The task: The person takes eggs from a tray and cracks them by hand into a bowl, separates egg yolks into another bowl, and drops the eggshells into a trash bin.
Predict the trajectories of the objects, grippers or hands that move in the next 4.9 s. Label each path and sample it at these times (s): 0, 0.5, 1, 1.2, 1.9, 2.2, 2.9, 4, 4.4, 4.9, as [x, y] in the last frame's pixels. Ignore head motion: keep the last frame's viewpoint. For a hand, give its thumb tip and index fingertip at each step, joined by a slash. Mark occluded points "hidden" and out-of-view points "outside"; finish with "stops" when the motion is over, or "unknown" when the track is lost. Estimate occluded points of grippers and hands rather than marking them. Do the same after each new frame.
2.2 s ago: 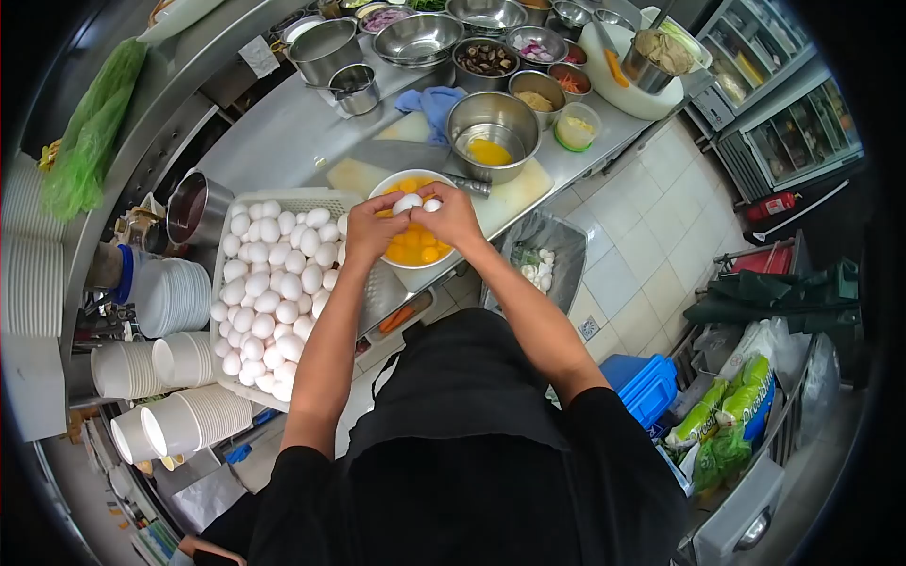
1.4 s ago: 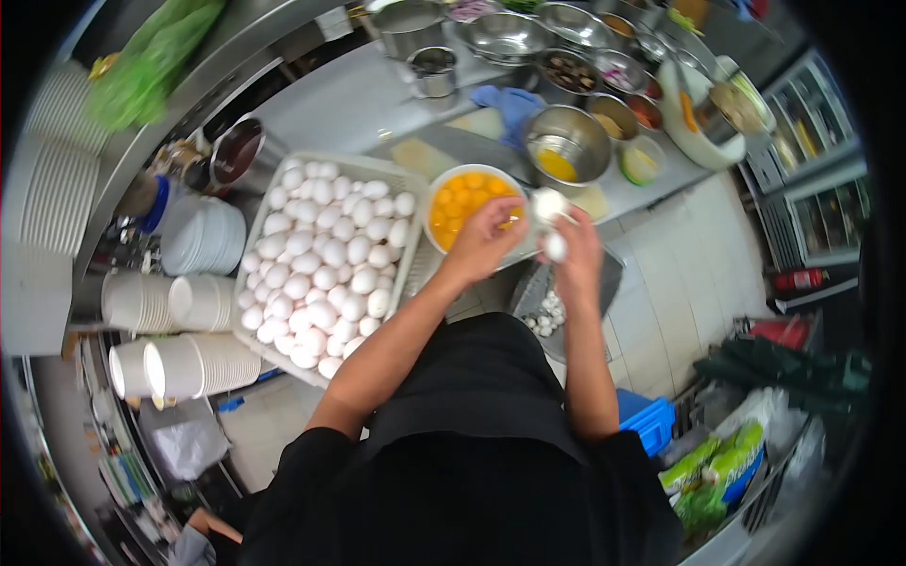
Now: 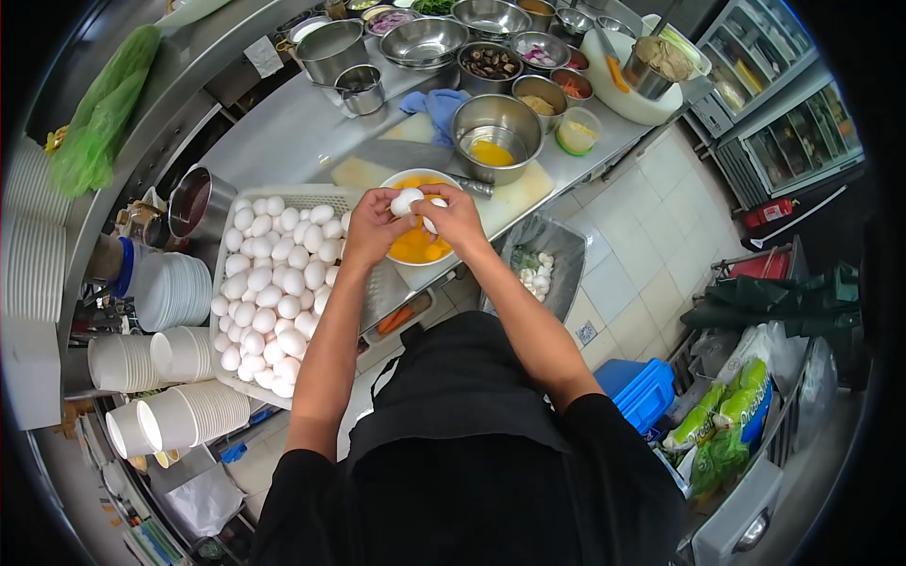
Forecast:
white egg: [433, 216] [444, 206] [475, 231] [531, 234] [402, 192] [435, 188] [436, 210] [577, 255] [377, 207] [428, 211]
white egg: [406, 202] [414, 200] [455, 195] hidden hidden hidden hidden hidden hidden hidden
white egg: hidden hidden hidden hidden [376, 207] [387, 205] [408, 203] hidden hidden hidden
white egg: hidden hidden hidden hidden hidden hidden hidden hidden [356, 223] [394, 198]
left hand: [411, 210]/[398, 189] [402, 212]/[403, 190] [452, 212]/[439, 180] [427, 230]/[410, 197] [377, 214]/[371, 192] [386, 211]/[379, 188] [408, 211]/[407, 193] [299, 292]/[284, 261] [359, 237]/[357, 202] [399, 204]/[396, 181]
right hand: [413, 201]/[416, 192] [435, 200]/[432, 178] [467, 202]/[466, 188] [537, 246]/[548, 230] [405, 204]/[409, 167] [418, 192]/[424, 165] [424, 208]/[425, 191] [575, 251]/[578, 233] [381, 221]/[379, 183] [405, 201]/[405, 189]

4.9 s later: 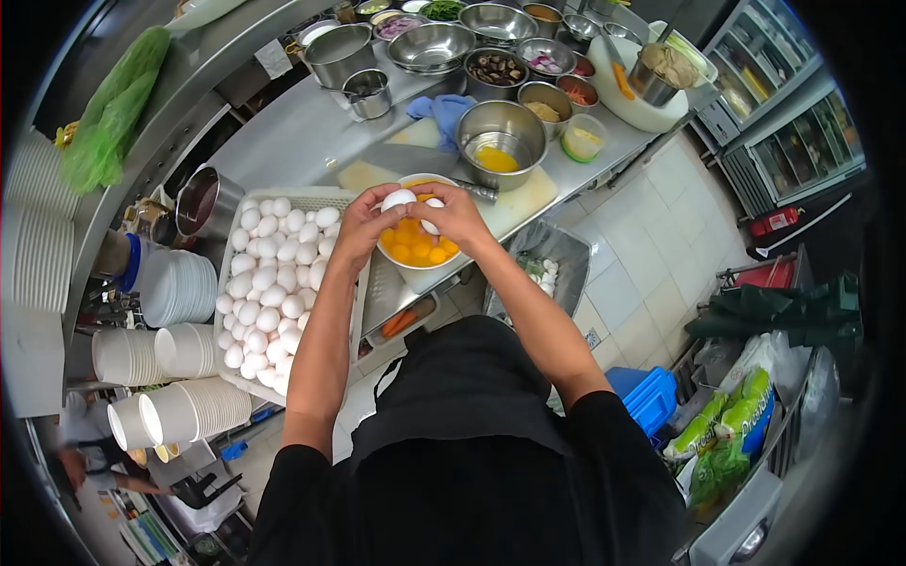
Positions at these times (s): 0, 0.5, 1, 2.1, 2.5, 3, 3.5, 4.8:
white egg: [432, 215] [441, 204] [437, 200] [467, 212] [360, 217] [436, 217] [442, 205] [440, 197]
white egg: hidden hidden hidden hidden [351, 225] [405, 205] [419, 206] [416, 200]
left hand: [403, 208]/[400, 185] [416, 214]/[414, 193] [401, 202]/[410, 177] [270, 270]/[261, 251] [369, 227]/[358, 202] [411, 214]/[403, 190] [422, 215]/[413, 196] [411, 203]/[410, 194]
right hand: [409, 205]/[410, 193] [421, 207]/[426, 200] [427, 202]/[423, 182] [463, 223]/[457, 177] [360, 230]/[354, 194] [414, 203]/[415, 199] [422, 207]/[431, 200] [421, 200]/[430, 197]

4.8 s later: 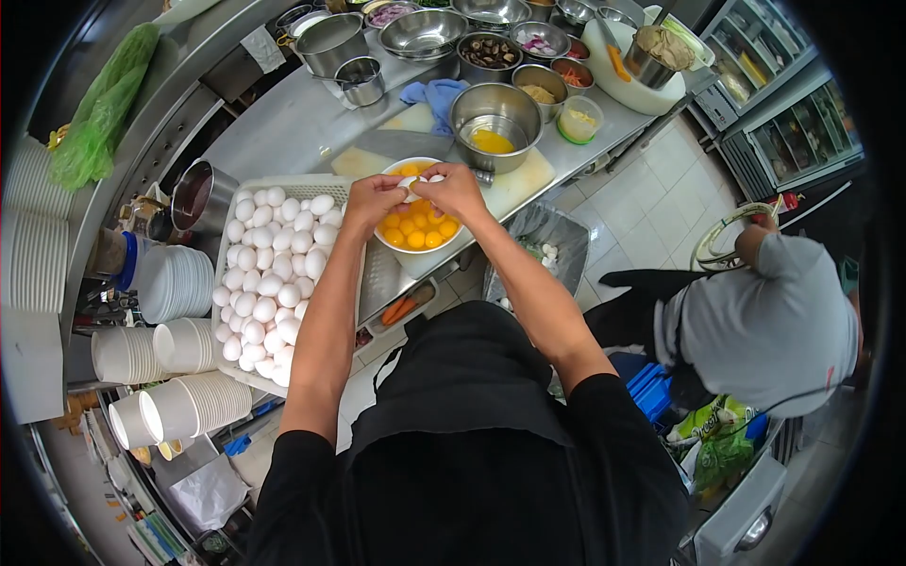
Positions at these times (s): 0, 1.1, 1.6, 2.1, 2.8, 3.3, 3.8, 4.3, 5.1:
white egg: [435, 180] [482, 163] [569, 264] [514, 190] [410, 186] [402, 184] [393, 179] [395, 188] [492, 201]
white egg: [411, 184] [381, 163] [378, 175] [363, 202] [383, 199] [378, 195] [368, 189] [370, 208] [462, 217]
left hand: [405, 187]/[405, 178] [387, 171]/[379, 149] [364, 182]/[372, 157] [338, 178]/[363, 181] [415, 197]/[407, 174] [401, 195]/[394, 183] [398, 189]/[386, 172] [391, 178]/[389, 187] [482, 190]/[486, 197]
right hand: [415, 184]/[424, 180] [460, 163]/[464, 157] [556, 253]/[563, 246] [502, 196]/[527, 185] [417, 185]/[416, 181] [406, 188]/[407, 175] [429, 183]/[424, 164] [415, 177]/[408, 165] [519, 194]/[516, 189]

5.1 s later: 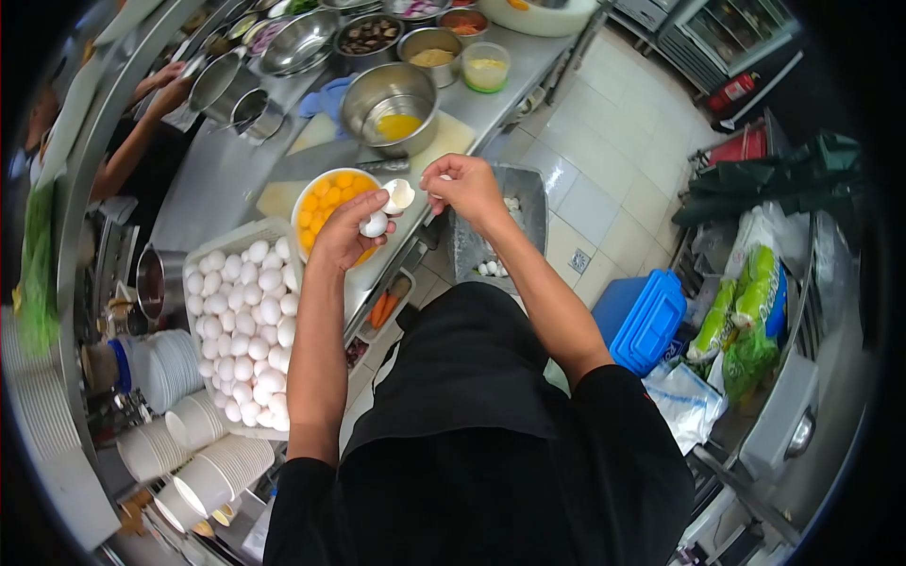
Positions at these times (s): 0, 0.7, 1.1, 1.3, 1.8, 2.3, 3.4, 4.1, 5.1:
white egg: [399, 195] [519, 195] [524, 184] [510, 182] [484, 190] [464, 179] [347, 203] [329, 207] [404, 125]
left hand: [382, 190]/[394, 192] [515, 190]/[518, 192] [524, 183]/[517, 168] [506, 181]/[504, 171] [476, 190]/[473, 176] [447, 181]/[447, 163] [229, 433]/[231, 433] [239, 420]/[237, 419] [246, 413]/[239, 417]
right hand: [424, 178]/[421, 172] [546, 207]/[545, 194] [542, 174]/[541, 171] [545, 171]/[539, 174] [511, 223]/[516, 211] [479, 205]/[494, 170] [357, 193]/[336, 191] [343, 217]/[326, 190] [406, 132]/[405, 109]

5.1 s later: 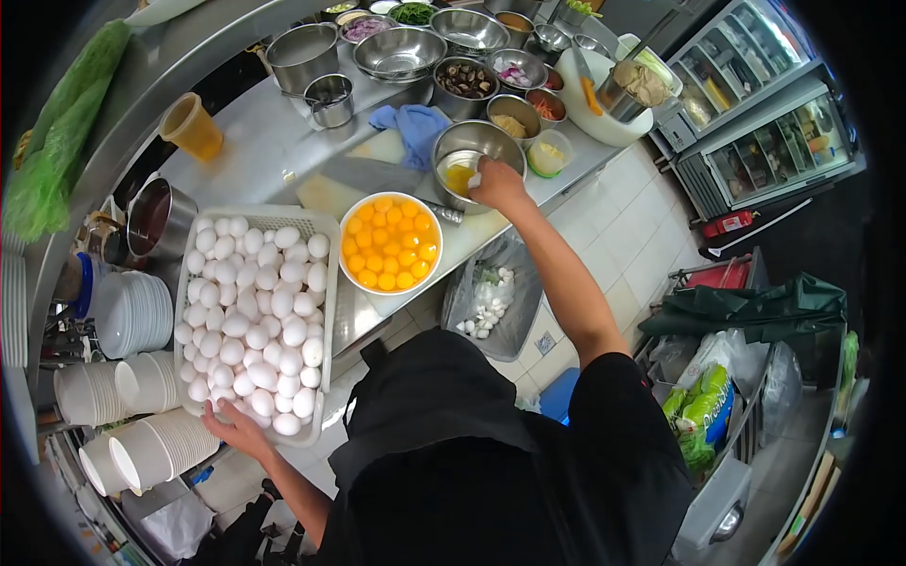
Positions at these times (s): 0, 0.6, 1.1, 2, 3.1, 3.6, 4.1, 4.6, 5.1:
white egg: [476, 180] [465, 193] [485, 202] [473, 226] [457, 209] [421, 249] [390, 260] [387, 260] [399, 236]
left hand: [220, 399]/[206, 399] [220, 396]/[205, 397] [375, 311]/[371, 305] [361, 274]/[371, 273] [399, 282]/[409, 280] [63, 394]/[38, 291] unknown
right hand: [476, 188]/[481, 165] [461, 198]/[472, 177] [481, 209]/[492, 191] [476, 234]/[471, 213] [458, 223]/[464, 188] [437, 253]/[415, 232] [398, 255]/[382, 247] [402, 261]/[383, 246] [413, 250]/[404, 215]

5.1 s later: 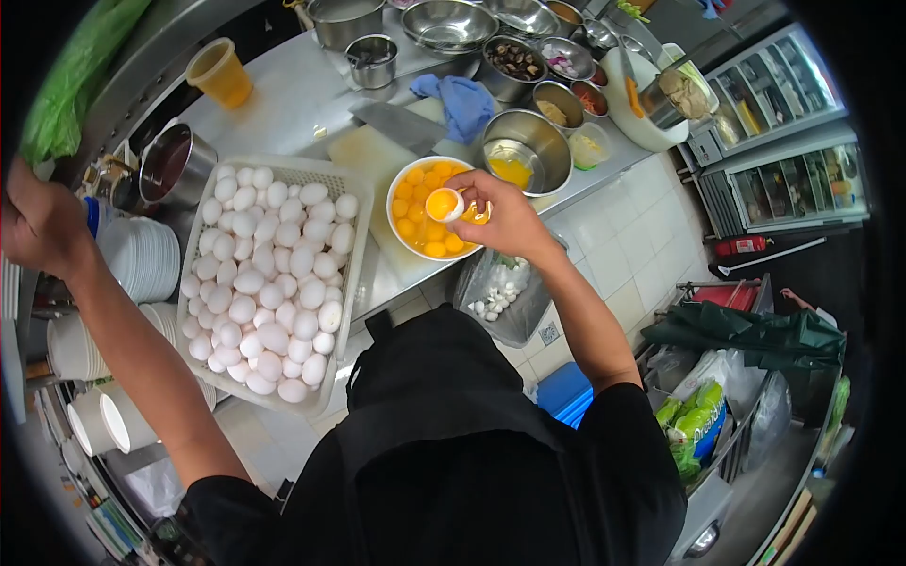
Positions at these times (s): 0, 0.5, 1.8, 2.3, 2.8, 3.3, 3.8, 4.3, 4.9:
white egg: [444, 205] [550, 119] [437, 217] [413, 229] [422, 221] [518, 138] [522, 156] [423, 209] [430, 210]
right hand: [457, 222]/[453, 185] [557, 132]/[555, 100] [451, 220]/[434, 198] [427, 224]/[406, 216] [433, 232]/[424, 202] [520, 159]/[526, 118] [534, 156]/[525, 137] [433, 205]/[414, 195] [441, 219]/[428, 191]

